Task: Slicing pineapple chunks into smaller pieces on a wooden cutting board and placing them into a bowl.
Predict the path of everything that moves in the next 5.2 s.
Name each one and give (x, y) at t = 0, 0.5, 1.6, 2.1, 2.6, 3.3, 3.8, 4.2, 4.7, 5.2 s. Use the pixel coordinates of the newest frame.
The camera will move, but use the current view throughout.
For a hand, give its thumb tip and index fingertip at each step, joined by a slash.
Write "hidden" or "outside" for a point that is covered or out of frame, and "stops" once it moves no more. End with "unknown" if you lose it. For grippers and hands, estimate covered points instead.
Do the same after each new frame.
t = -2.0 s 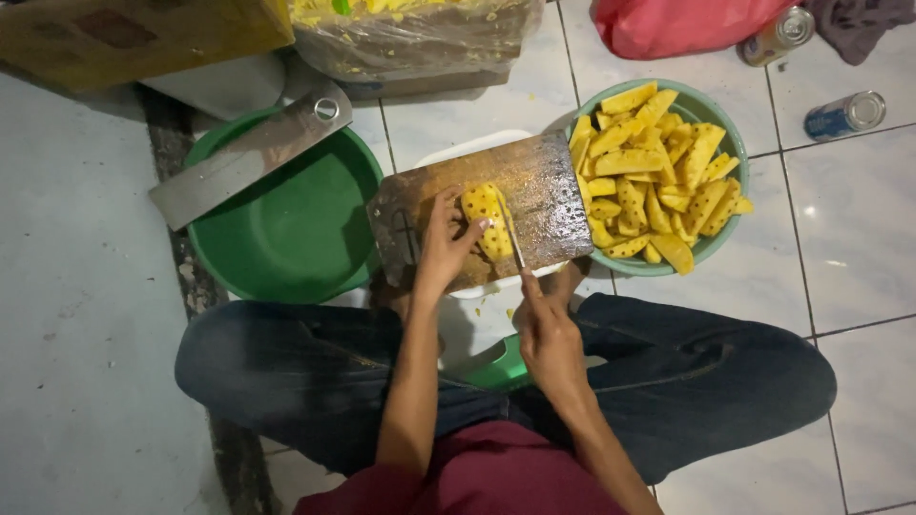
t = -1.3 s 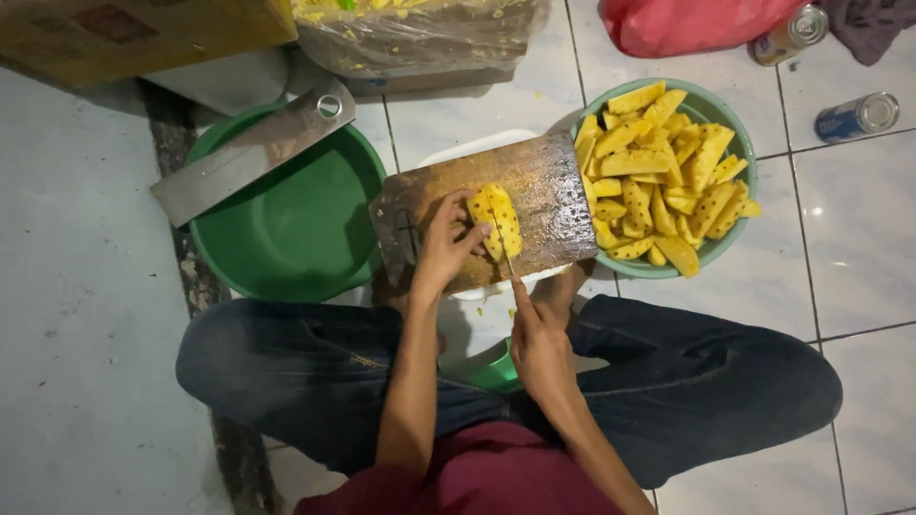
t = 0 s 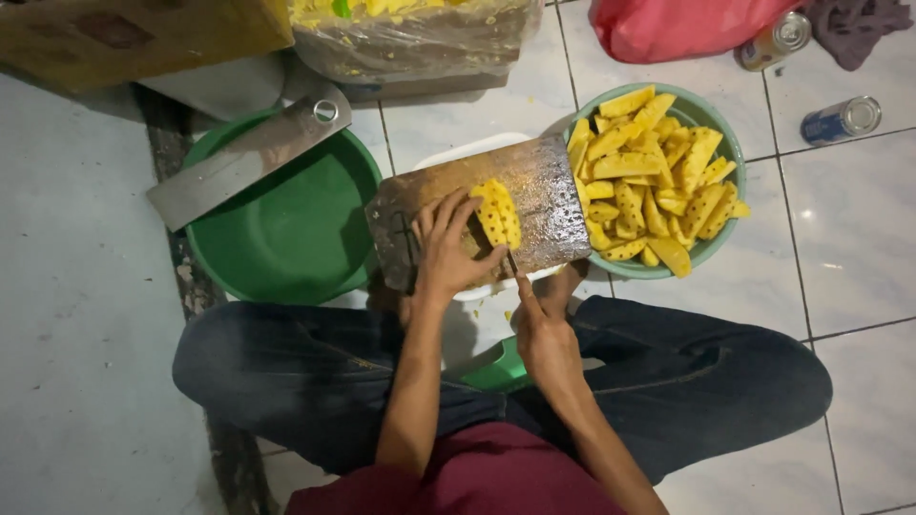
knife with pink handle: (512, 263) (513, 263) (524, 300) (519, 272) (498, 227) (519, 297) (518, 269) (516, 269) (513, 266) (499, 227)
left hand: (509, 244)/(484, 198) (503, 250)/(491, 199) (497, 248)/(486, 204) (499, 242)/(486, 200) (493, 243)/(487, 202) (496, 245)/(483, 204) (493, 233)/(484, 202) stops
right hand: (526, 316)/(518, 272) (529, 315)/(520, 267) (541, 373)/(536, 319) (530, 328)/(523, 286) (512, 276)/(503, 231) (539, 374)/(531, 320) (530, 329)/(525, 282) (524, 324)/(519, 280) (520, 315)/(516, 273) (507, 279)/(506, 229)

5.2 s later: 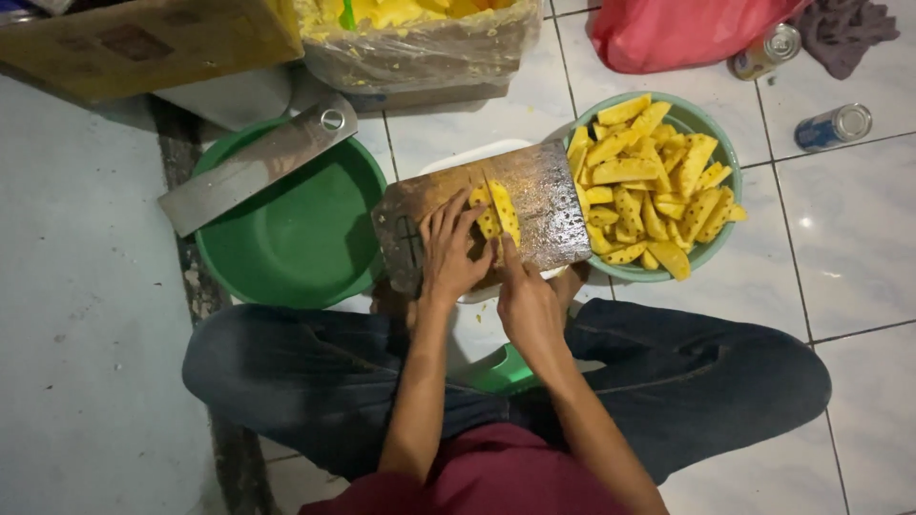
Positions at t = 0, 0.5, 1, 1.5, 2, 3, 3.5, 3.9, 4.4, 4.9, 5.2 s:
knife with pink handle: (501, 232) (512, 267) (517, 280) (517, 276) (512, 262) (519, 270) (518, 278) (499, 234) (519, 283) (519, 273) (527, 292)
right hand: (508, 282)/(508, 233) (519, 317)/(516, 274) (531, 336)/(524, 293) (528, 333)/(524, 287) (520, 305)/(511, 259) (528, 326)/(524, 280) (528, 334)/(522, 287) (514, 279)/(504, 234) (537, 337)/(523, 292) (532, 323)/(523, 276) (550, 355)/(536, 308)

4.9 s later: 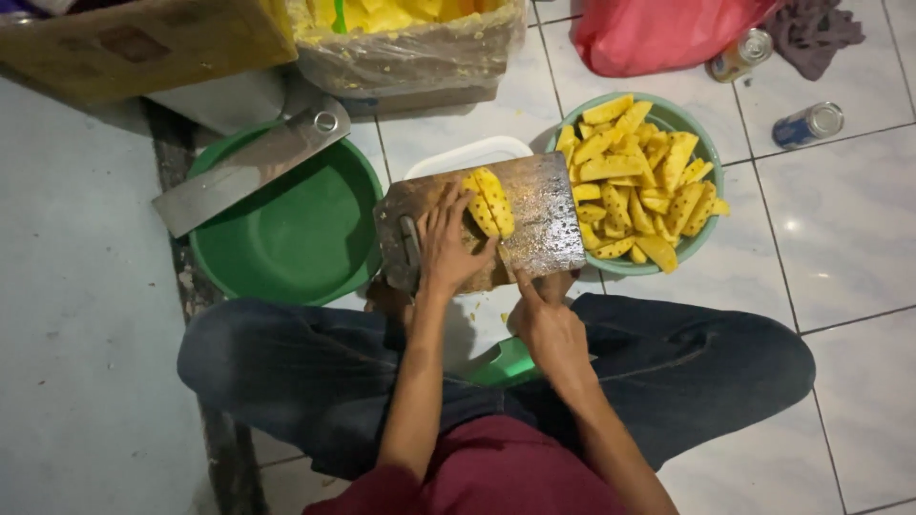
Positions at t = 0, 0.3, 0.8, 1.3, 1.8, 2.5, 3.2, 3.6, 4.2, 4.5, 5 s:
knife with pink handle: (512, 266) (521, 284) (511, 260) (496, 229) (518, 278) (492, 225) (549, 274) (527, 287) (540, 229) (543, 238) (547, 238)
left hand: (496, 236)/(475, 191) (496, 237)/(475, 192) (491, 239)/(476, 195) (496, 237)/(478, 196) (495, 237)/(475, 197) (489, 244)/(468, 201) (511, 252)/(472, 193) (488, 252)/(451, 194) (507, 209)/(455, 162) (513, 219)/(464, 170) (501, 224)/(450, 193)
right hand: (528, 315)/(517, 269) (546, 346)/(531, 300) (520, 308)/(513, 260) (513, 278)/(501, 232) (541, 339)/(524, 285) (514, 272)/(498, 228) (563, 333)/(557, 288) (551, 342)/(545, 297) (534, 271)/(545, 235) (566, 252)/(566, 244) (608, 218)/(610, 195)

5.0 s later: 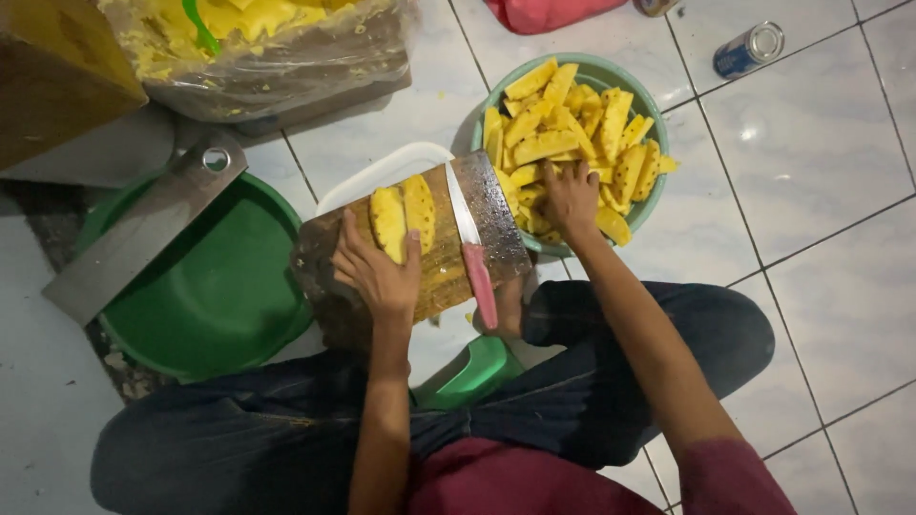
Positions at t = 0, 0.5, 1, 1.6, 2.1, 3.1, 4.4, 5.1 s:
right hand: (548, 189)/(546, 163) (615, 135)/(627, 111) (536, 207)/(563, 174) (598, 139)/(618, 94) (571, 179)/(570, 178) (551, 181)/(555, 181) (540, 160)/(563, 152) (544, 238)/(559, 184)

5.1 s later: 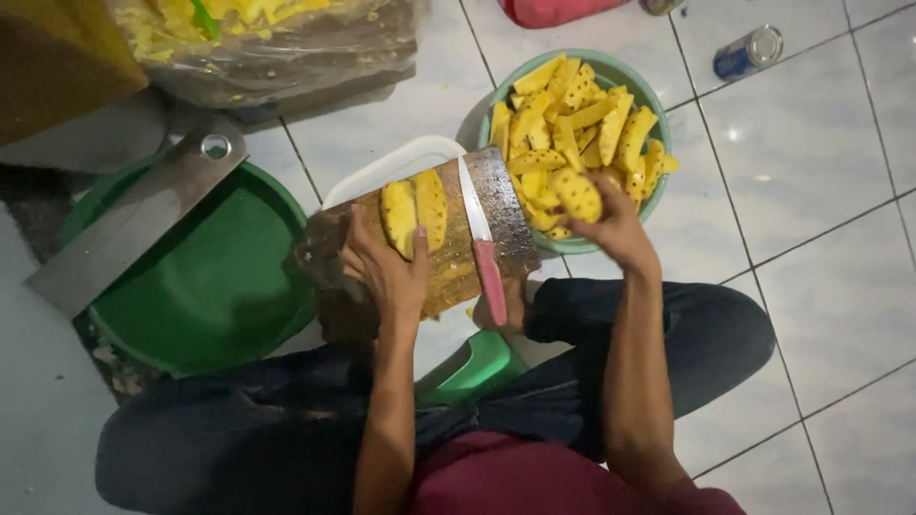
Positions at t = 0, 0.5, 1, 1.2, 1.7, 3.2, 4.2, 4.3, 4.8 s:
knife with pink handle: (482, 240) (482, 240) (472, 224) (483, 227) (420, 271) (435, 286) (421, 271) stops
wide pineapple chunk: (414, 212) (414, 212) (414, 212) (414, 212) (421, 199) (443, 195) stops
narrow pineapple wedge: (577, 195) (415, 258) (422, 263) (408, 266) (317, 261) (392, 258) (391, 220) (388, 220) (384, 213)
left hand: (420, 227)/(359, 204) (409, 280)/(387, 257) (423, 286)/(396, 260) (419, 292)/(396, 256) (342, 267)/(307, 269) (394, 265)/(364, 238) (388, 230)/(380, 220) stops
right hand: (559, 230)/(575, 177) (457, 261)/(444, 229) (469, 270)/(481, 224) (493, 266)/(484, 235) (431, 321)/(427, 270) (441, 326)/(441, 282) (436, 317)/(426, 279) (435, 317)/(423, 279) (443, 319)/(427, 285)

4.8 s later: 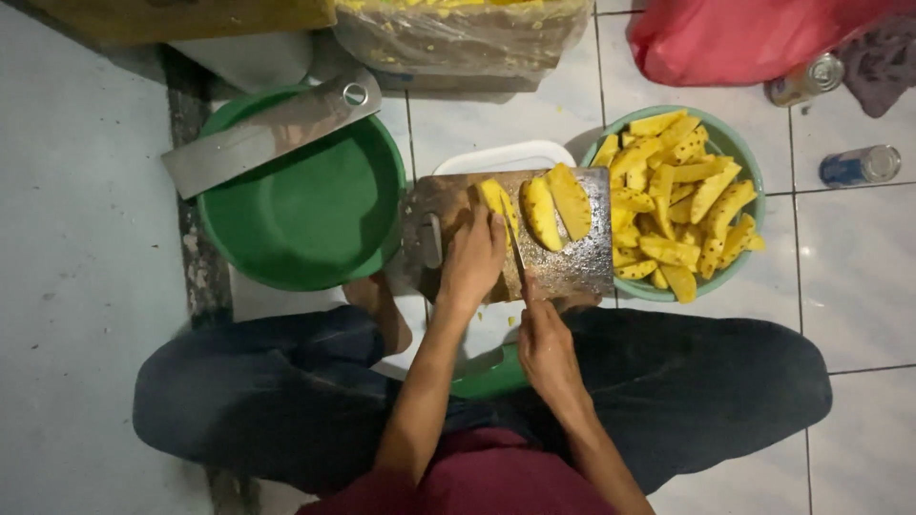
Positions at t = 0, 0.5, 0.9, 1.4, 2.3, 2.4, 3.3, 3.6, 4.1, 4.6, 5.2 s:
knife with pink handle: (521, 267) (521, 271) (519, 273) (515, 279) (507, 267) (504, 256) (526, 266) (524, 270) (513, 258) (520, 252) (537, 284)
narrow pineapple wedge: (498, 209) (497, 210) (494, 210) (494, 213) (498, 214) (497, 214) (520, 234) (519, 237) (507, 226) (511, 220) (519, 230)
left hand: (496, 220)/(493, 217) (493, 212)/(483, 206) (486, 213)/(483, 217) (485, 216)/(480, 221) (485, 209)/(488, 215) (484, 209)/(488, 217) (520, 244)/(507, 251) (517, 241)/(501, 236) (502, 235)/(497, 249) (513, 230)/(495, 219) (517, 241)/(510, 241)
right hand: (523, 318)/(520, 283) (528, 318)/(523, 275) (526, 321)/(522, 276) (524, 334)/(524, 282) (515, 330)/(515, 274) (511, 320)/(513, 261) (524, 292)/(533, 290) (521, 301)/(533, 296) (526, 291)/(528, 261) (516, 275)/(524, 271) (540, 316)/(546, 312)

